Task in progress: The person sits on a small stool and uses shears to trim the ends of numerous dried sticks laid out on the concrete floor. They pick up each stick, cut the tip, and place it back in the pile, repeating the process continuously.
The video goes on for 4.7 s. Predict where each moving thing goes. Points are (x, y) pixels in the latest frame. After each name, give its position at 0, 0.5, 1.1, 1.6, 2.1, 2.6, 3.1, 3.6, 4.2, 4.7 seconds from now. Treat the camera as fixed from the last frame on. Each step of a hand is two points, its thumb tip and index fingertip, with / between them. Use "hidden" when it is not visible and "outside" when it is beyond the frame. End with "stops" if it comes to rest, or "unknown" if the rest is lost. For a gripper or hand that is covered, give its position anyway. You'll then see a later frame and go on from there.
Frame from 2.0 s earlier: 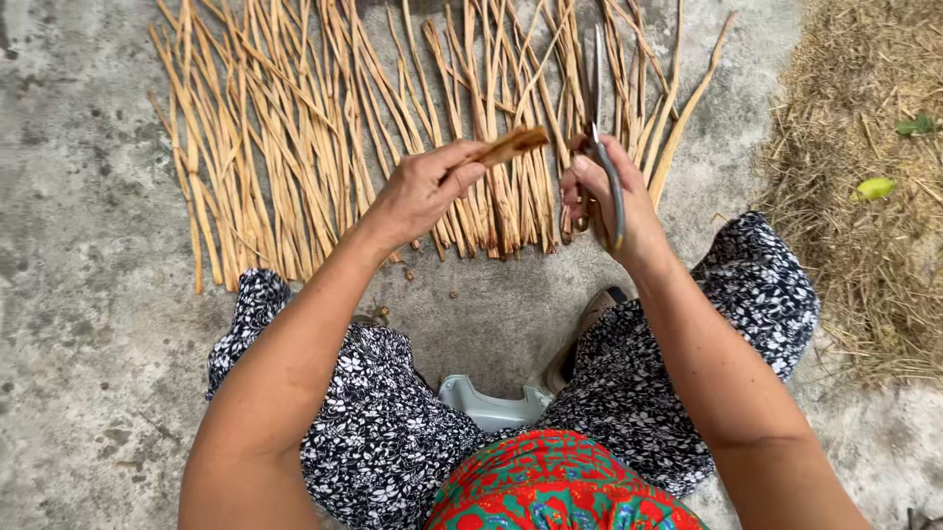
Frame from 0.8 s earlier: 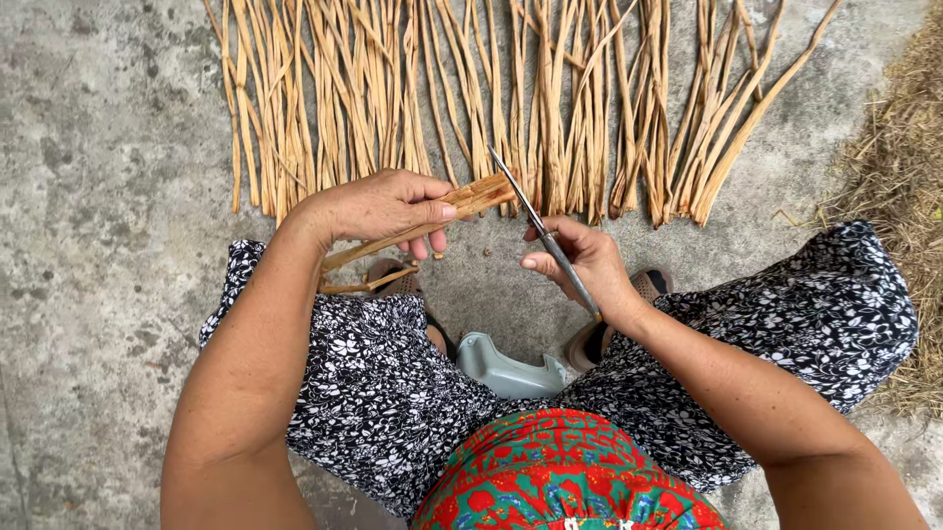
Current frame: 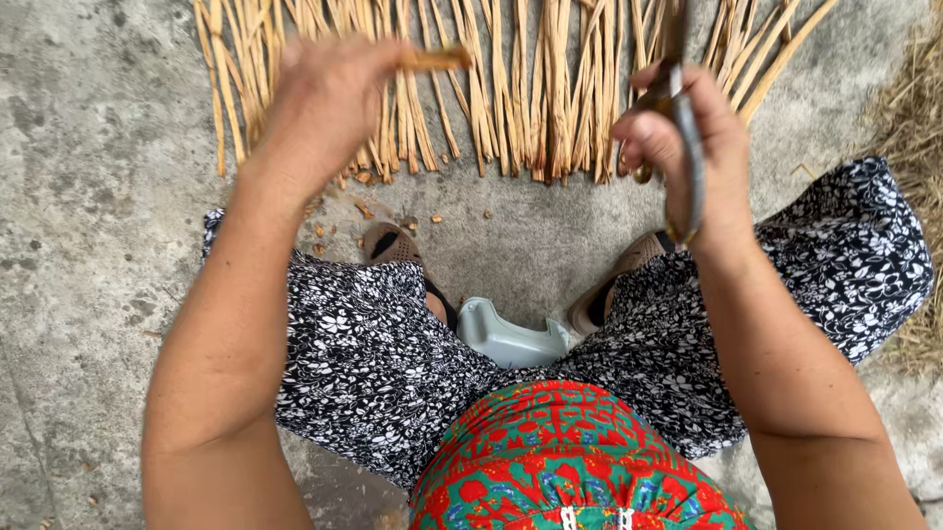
metal shears: (670, 88) (777, 68) (797, 78) (803, 80) (778, 73) (708, 55) (660, 78) (629, 129) (555, 253) (579, 176)
thick dried stick: hidden hidden hidden hidden (498, 44) outside (517, 53) (482, 130) (416, 257) (337, 221)
left hand: (396, 60)/(416, 65) (478, 45)/(491, 59) (461, 141)/(478, 138) (482, 144)/(494, 138) (522, 77)/(523, 76) outside outside (566, 77)/(572, 64) (480, 230)/(473, 237) (392, 185)/(391, 170)
right hand: (630, 114)/(637, 89) (749, 99)/(734, 89) (767, 113)/(756, 110) (771, 103)/(754, 103) (743, 94)/(734, 80) (676, 81)/(666, 70) (614, 139)/(635, 63) (596, 175)/(610, 129) (548, 265)/(555, 277) (567, 194)/(562, 202)

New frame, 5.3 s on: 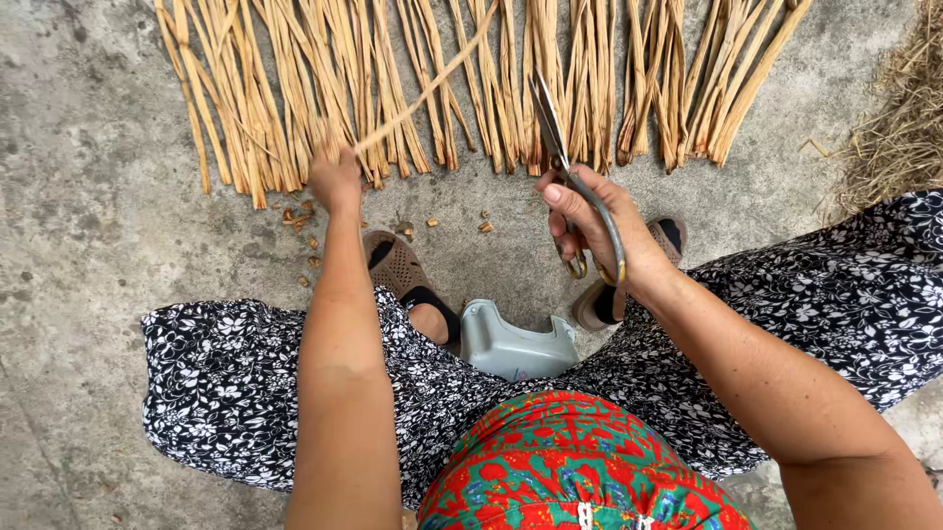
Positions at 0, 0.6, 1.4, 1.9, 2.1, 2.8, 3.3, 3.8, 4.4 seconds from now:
metal shears: (563, 168) (601, 140) (596, 153) (663, 76) (657, 97) (553, 226) (547, 241) (544, 242) (777, 96)
thick dried stick: (327, 144) (384, 151) (385, 149) (490, 321) (372, 225) (394, 207) (377, 214) (386, 205) (491, 241)
thin bent dried stick: (430, 88) (457, 114) (579, 168) (617, 280) (550, 318) (516, 383) (505, 382) (533, 280) (626, 187)
left hand: (346, 138)/(318, 137) (394, 61)/(378, 12) (352, 12)/(373, 12) (501, 334)/(538, 294) (406, 162)/(425, 122) (419, 122)/(413, 94) (422, 117)/(406, 89) (434, 125)/(441, 106) (505, 153)/(540, 163)
right hand: (548, 191)/(542, 194) (579, 175)/(568, 170) (572, 163)/(562, 161) (600, 120)/(617, 75) (585, 159)/(609, 110) (527, 251)/(528, 213) (521, 261)/(520, 225) (521, 261)/(520, 224) (664, 125)/(714, 93)

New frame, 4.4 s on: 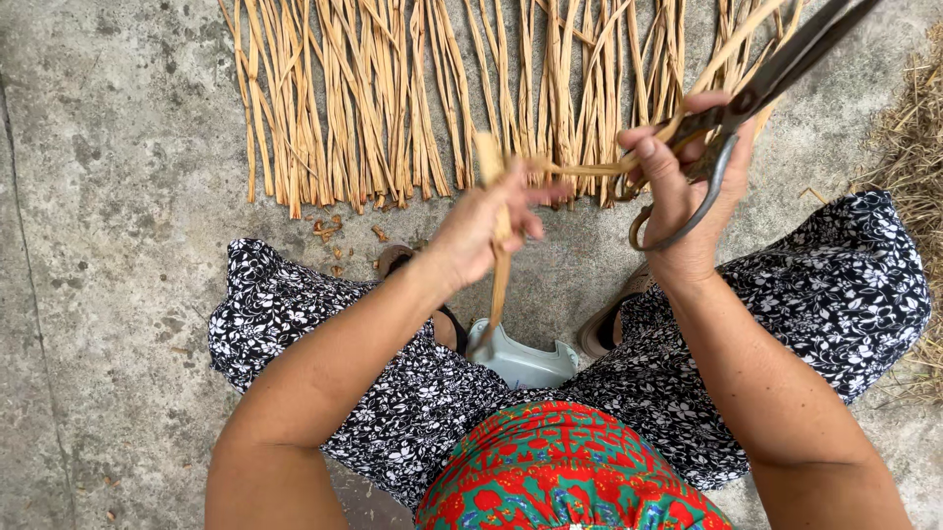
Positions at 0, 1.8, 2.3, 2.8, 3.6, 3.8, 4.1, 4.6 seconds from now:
metal shears: (740, 107) (716, 120) (725, 123) (724, 129) (709, 130) (705, 133) (672, 137) (604, 170)
brown-tipped dried stick: hidden hidden hidden hidden hidden hidden (484, 118) (551, 43)
right hand: (649, 133)/(689, 107) (673, 153)/(679, 135) (680, 157)/(687, 145) (679, 164)/(686, 150) (666, 163)/(675, 152) (663, 165)/(672, 154) (631, 171)/(643, 154) (571, 210)/(602, 156)

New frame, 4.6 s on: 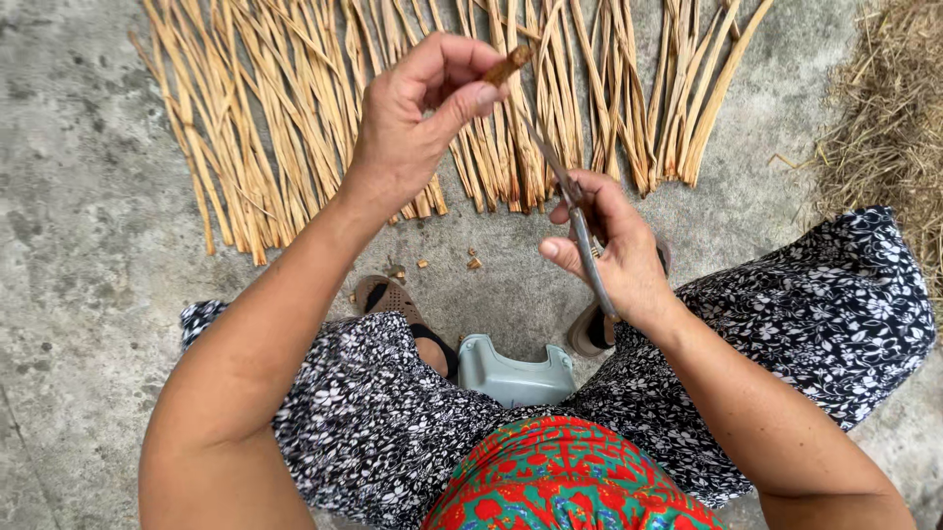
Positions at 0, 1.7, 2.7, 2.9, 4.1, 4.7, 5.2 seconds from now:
metal shears: (572, 199) (644, 186) (521, 290) (527, 278) (570, 219) (577, 298) (614, 310)
tan dried stick: hidden hidden hidden hidden (508, 147) (516, 256) (358, 226)
right hand: (542, 248)/(568, 182) (652, 205)/(611, 205) (527, 324)/(537, 290) (527, 312)/(542, 279) (539, 276)/(563, 198) (555, 334)/(563, 300) (596, 335)/(590, 325)

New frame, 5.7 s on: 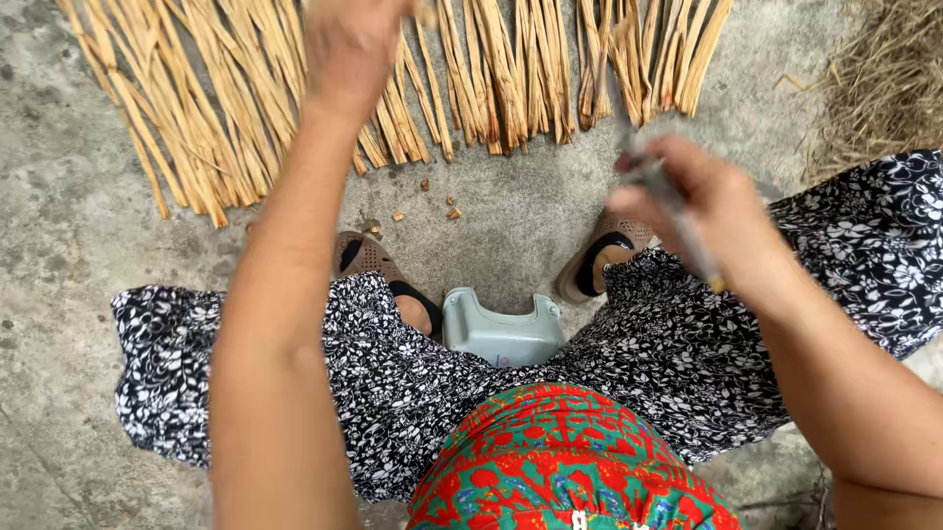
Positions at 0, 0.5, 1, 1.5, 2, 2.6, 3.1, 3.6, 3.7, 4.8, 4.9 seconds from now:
metal shears: (648, 169) (566, 247) (559, 239) (560, 241) (561, 237) (616, 96) (596, 90) (585, 100) (580, 98) (558, 246) (559, 255)
small bunch of dried sticks: hidden hidden hidden (448, 45) (453, 66) outside (414, 23) (410, 81) (413, 82) (422, 249) (426, 253)
right hand: (618, 191)/(623, 172) (585, 286)/(585, 236) (579, 279)/(579, 226) (583, 280)/(581, 227) (585, 275)/(582, 225) (581, 168)/(618, 81) (557, 188)/(583, 64) (548, 187)/(569, 80) (544, 183)/(563, 106) (544, 285)/(545, 259) (545, 292)/(546, 269)

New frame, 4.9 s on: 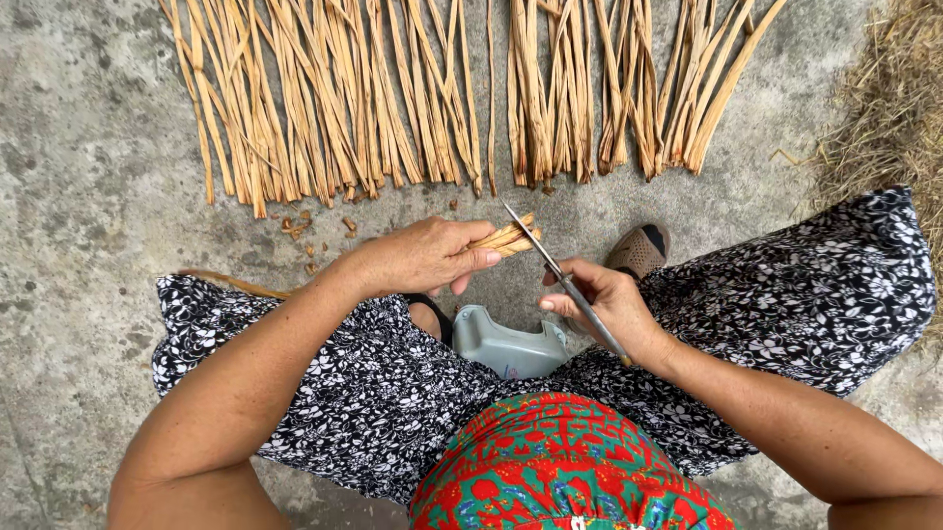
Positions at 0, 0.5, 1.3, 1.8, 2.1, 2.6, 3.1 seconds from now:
metal shears: (560, 275) (578, 243) (678, 155) (675, 152) (673, 154) (679, 147) (626, 163)
small bunch of dried sticks: (442, 253) (424, 226) (445, 102) (461, 98) (461, 98) hidden hidden
slender dried stick: (491, 96) (491, 96) (491, 96) (491, 96) (491, 96) (520, 43) outside
left hand: (499, 254)/(477, 263) (465, 233)/(451, 243) (459, 150)/(465, 150) (476, 179)/(498, 176) (479, 179)/(495, 175) (542, 66)/(541, 61) outside
right hand: (544, 306)/(546, 288) (564, 270)/(562, 268) (668, 178)/(644, 180) (665, 170)/(642, 177) (661, 173)/(640, 178) (656, 174)/(642, 168) (588, 194)/(600, 157)

